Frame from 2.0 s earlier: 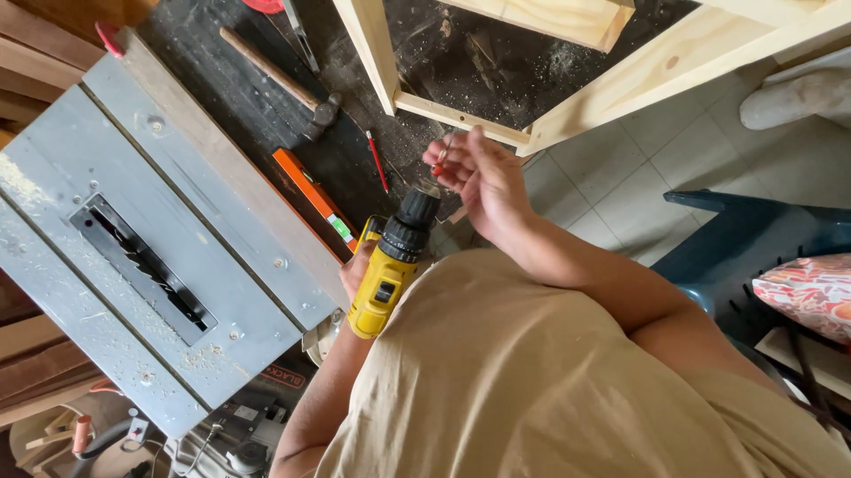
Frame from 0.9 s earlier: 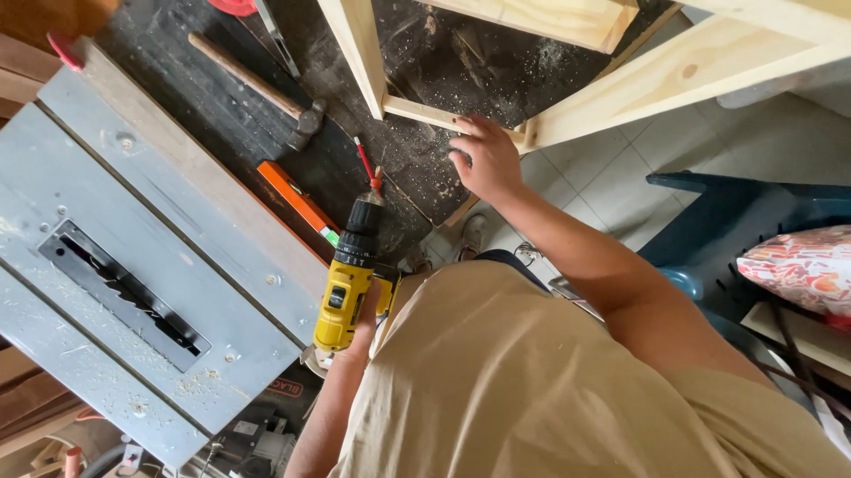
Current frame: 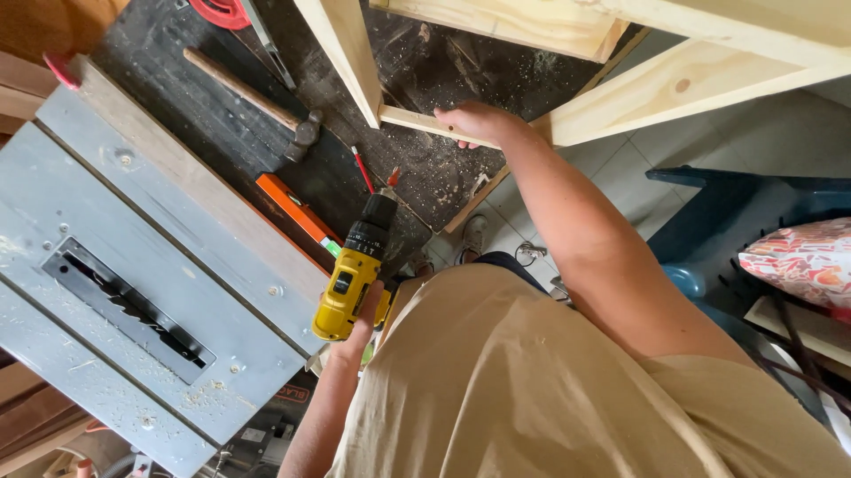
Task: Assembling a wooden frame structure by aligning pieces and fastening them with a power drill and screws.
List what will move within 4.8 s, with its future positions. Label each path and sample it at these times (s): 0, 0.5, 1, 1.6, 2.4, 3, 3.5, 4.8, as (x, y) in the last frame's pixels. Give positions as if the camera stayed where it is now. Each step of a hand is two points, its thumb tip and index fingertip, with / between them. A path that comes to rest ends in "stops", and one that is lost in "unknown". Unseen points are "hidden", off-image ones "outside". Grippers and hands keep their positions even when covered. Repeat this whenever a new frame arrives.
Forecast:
yellow and black cordless drill: (352, 276) (375, 224) (422, 151) (475, 103) (470, 105) (474, 107) (472, 101) (234, 333)
left hand: (384, 270)/(371, 264) (387, 251)/(370, 242) (416, 190)/(400, 180) (443, 157)/(436, 162) (444, 152)/(437, 145) (443, 148)/(436, 147) (447, 160)/(433, 140) (269, 345)/(255, 335)
right hand: (432, 108)/(451, 130) (473, 120)/(474, 124) (478, 141)/(474, 141) (493, 108)/(468, 92) (482, 106)/(472, 99) (489, 108)/(474, 99) (527, 93)/(469, 66) (420, 226)/(422, 218)

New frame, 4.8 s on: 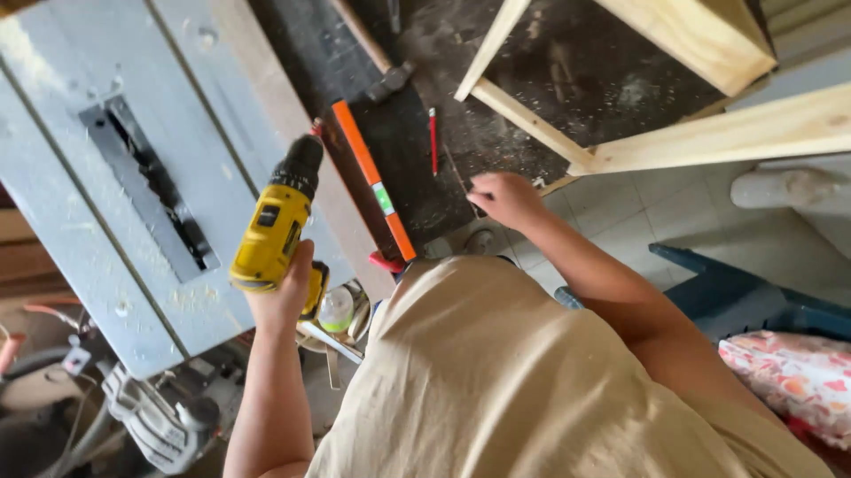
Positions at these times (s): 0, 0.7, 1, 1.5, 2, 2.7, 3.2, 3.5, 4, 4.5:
yellow and black cordless drill: (278, 223) (294, 219) (301, 251) (455, 247) (543, 187) (577, 150) (579, 148) (578, 147) (578, 146) (568, 145)
left hand: (306, 247)/(297, 233) (289, 240)/(271, 221) (296, 242)/(297, 257) (485, 266)/(474, 245) (561, 213)/(576, 203) (599, 177)/(603, 191) (601, 174)/(603, 192) (599, 171)/(604, 192) (597, 169)/(599, 191) (587, 173)/(590, 193)
right hand: (470, 198)/(472, 192) (524, 234)/(528, 229) (665, 199)/(664, 194) (839, 1)/outside (721, 62)/outside (729, 52)/outside (738, 46)/outside (751, 12)/outside (749, 13)/outside (724, 46)/outside

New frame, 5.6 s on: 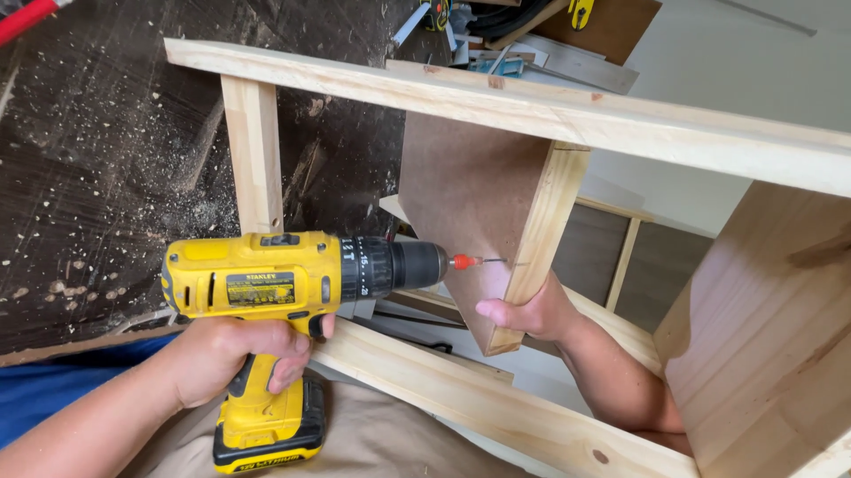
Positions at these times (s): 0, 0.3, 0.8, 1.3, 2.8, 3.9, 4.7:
yellow and black cordless drill: (285, 279) (285, 277) (284, 276) (299, 271) (293, 266) (294, 268) (299, 259)
left hand: (302, 347)/(326, 336) (300, 347)/(326, 335) (303, 345)/(327, 332) (309, 341)/(337, 328) (307, 337)/(336, 325) (311, 337)/(337, 324) (312, 331)/(339, 322)
right hand: (481, 304)/(480, 254) (482, 304)/(484, 269) (481, 304)/(480, 261) (481, 303)/(496, 285) (644, 271)/(597, 143) (636, 275)/(596, 141) (628, 276)/(591, 139)

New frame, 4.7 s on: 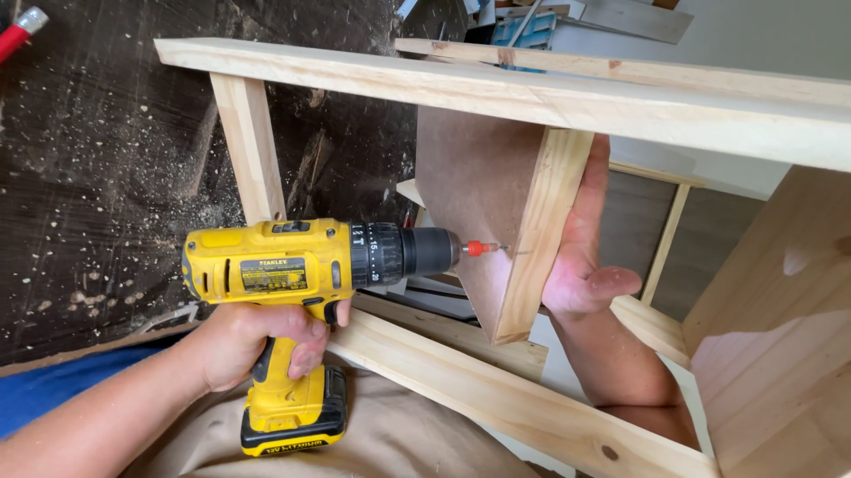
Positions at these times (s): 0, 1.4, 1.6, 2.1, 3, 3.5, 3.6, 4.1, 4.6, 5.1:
yellow and black cordless drill: (298, 266) (309, 258) (314, 257) (317, 260) (320, 252) (324, 249) (325, 249) (326, 250) (305, 251) (277, 256)
left hand: (312, 336)/(340, 324) (321, 328)/(348, 318) (326, 326)/(352, 317) (327, 329)/(355, 319) (330, 326)/(358, 313) (333, 321)/(361, 312) (335, 321)/(362, 311) (337, 320)/(363, 310) (317, 321)/(344, 315) (284, 327)/(316, 319)
right hand: (630, 284)/(595, 128) (628, 282)/(594, 126) (628, 284)/(596, 131) (624, 282)/(595, 130) (629, 282)/(598, 117) (629, 277)/(599, 114) (631, 273)/(600, 111) (628, 274)/(599, 110) (537, 215)/(591, 161) (536, 214)/(584, 185)

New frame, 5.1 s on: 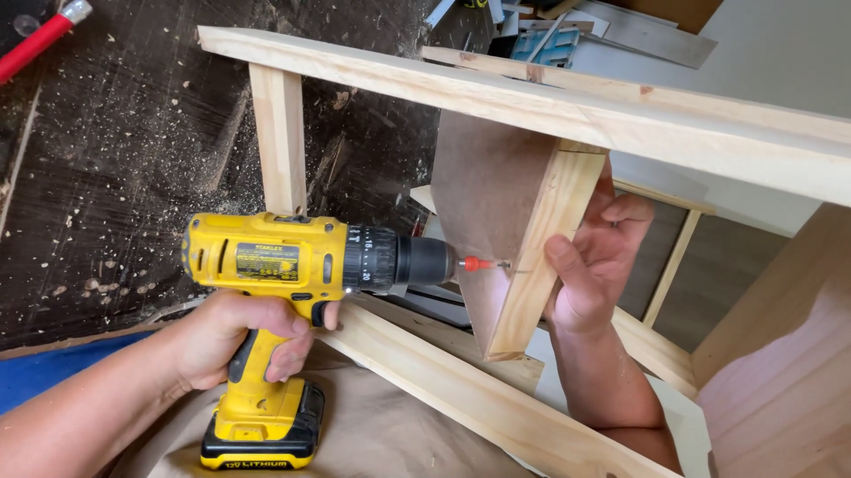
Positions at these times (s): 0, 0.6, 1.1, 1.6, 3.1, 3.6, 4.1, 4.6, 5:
yellow and black cordless drill: (294, 260) (258, 276) (252, 289) (283, 271) (322, 253) (329, 256) (332, 257) (332, 257) (325, 248)
left hand: (296, 332)/(327, 326) (269, 345)/(313, 334) (264, 358)/(310, 345) (295, 339)/(335, 327) (336, 326)/(348, 328) (343, 328)/(356, 329) (338, 328)/(359, 325) (340, 326)/(360, 323) (330, 317)/(352, 316)
right hand: (557, 242)/(608, 216) (573, 244)/(600, 193) (576, 254)/(559, 226) (581, 252)/(559, 222) (664, 298)/(630, 143) (654, 316)/(625, 146) (625, 309)/(611, 149) (621, 309)/(611, 149) (547, 234)/(616, 185)

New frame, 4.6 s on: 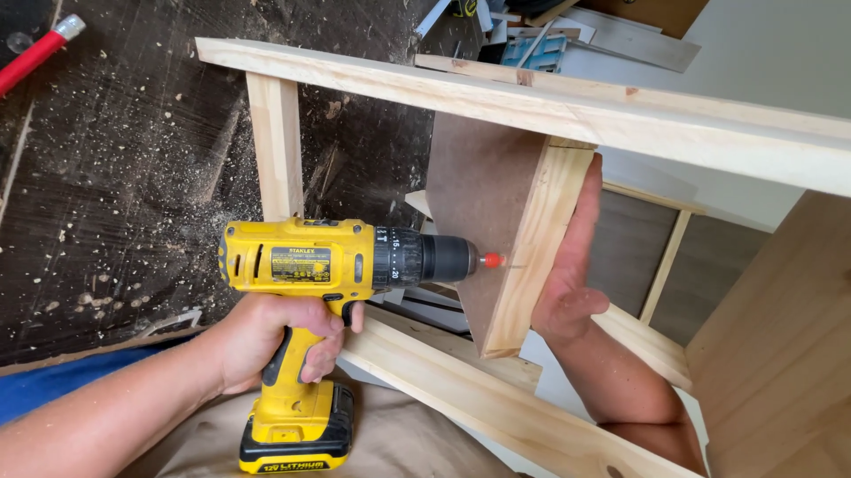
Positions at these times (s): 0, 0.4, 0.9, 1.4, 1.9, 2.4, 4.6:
yellow and black cordless drill: (326, 262) (319, 252) (246, 264) outside hidden hidden hidden
left hand: (334, 329)/(354, 326) (324, 320)/(346, 319) (260, 335)/(290, 332) outside unknown
right hand: (605, 304)/(593, 152) (535, 235)/(600, 186) (543, 237)/(590, 226) (482, 237)/(555, 170) (541, 317)/(548, 286) (431, 370)/(427, 359) (500, 174)/(504, 179)

